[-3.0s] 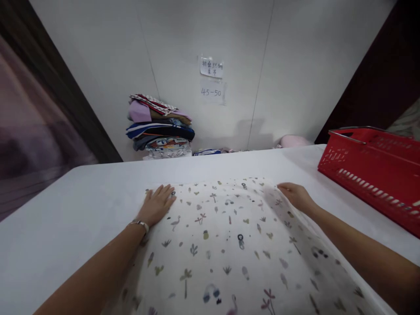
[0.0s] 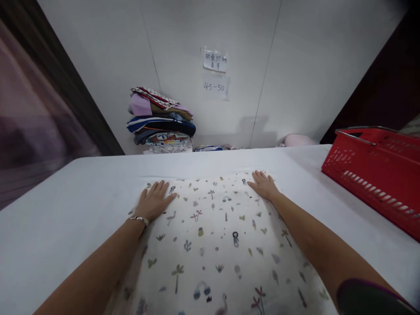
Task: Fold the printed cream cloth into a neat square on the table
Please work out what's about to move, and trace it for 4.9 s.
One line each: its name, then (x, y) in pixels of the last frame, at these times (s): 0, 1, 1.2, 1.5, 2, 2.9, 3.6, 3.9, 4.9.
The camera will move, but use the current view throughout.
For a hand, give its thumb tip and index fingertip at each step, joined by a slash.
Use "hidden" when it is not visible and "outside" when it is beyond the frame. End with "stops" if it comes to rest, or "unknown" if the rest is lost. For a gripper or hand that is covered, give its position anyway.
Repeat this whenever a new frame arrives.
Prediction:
printed cream cloth: (215, 234) (217, 259) (219, 266) (221, 275) (233, 291) (235, 286) (251, 290) (237, 309) outside
left hand: (174, 196)/(168, 184) (146, 270)/(147, 241) (137, 292)/(141, 258) outside/(127, 311) outside outside outside outside unknown
right hand: (249, 183)/(252, 174) (284, 225)/(283, 209) (294, 237)/(292, 217) (315, 269)/(305, 241) outside outside/(343, 302) unknown

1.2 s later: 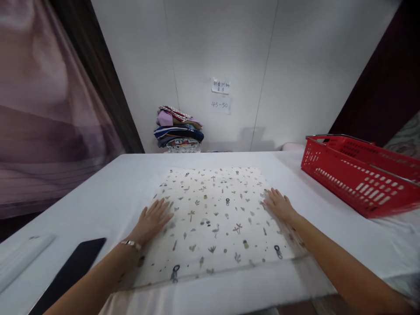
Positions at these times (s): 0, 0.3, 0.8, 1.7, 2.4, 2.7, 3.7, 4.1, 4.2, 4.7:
printed cream cloth: (215, 214) (216, 215) (220, 216) (222, 217) (231, 218) (222, 220) (222, 223) (223, 228) (222, 228) (221, 223)
left hand: (168, 219)/(169, 206) (159, 245)/(163, 226) (123, 305)/(134, 279) (105, 304)/(133, 269) (108, 304)/(121, 273) (118, 281)/(116, 272) (111, 290)/(109, 274) (103, 305)/(107, 275) (105, 306)/(117, 280) outside/(118, 285)
right hand: (265, 203)/(268, 194) (274, 217)/(273, 206) (308, 272)/(295, 252) (310, 251)/(293, 241) unknown

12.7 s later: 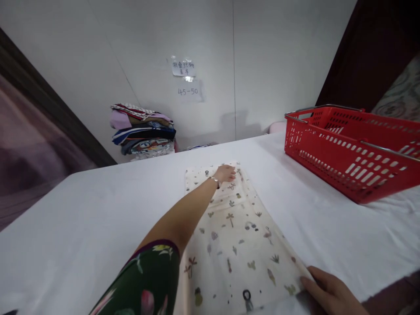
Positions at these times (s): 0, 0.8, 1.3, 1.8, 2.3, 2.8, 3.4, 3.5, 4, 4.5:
printed cream cloth: (233, 232) (226, 234) (220, 236) (182, 251) (151, 263) (157, 256) (185, 201) (181, 202) stops
left hand: (236, 167)/(235, 170) (200, 270)/(199, 259) (193, 299)/(200, 270) unknown
right hand: (296, 277)/(302, 290) (290, 261)/(298, 267) (282, 263)/(279, 260) outside (203, 192)/(207, 188) (196, 178)/(202, 174) (243, 180)/(243, 179) (246, 188)/(246, 187) (237, 189)/(243, 191) (238, 196)/(243, 198)

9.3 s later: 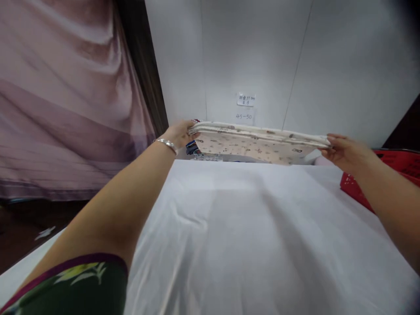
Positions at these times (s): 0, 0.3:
printed cream cloth: (256, 143) (248, 215)
right hand: (327, 142)/(328, 139) (312, 235)/(312, 226)

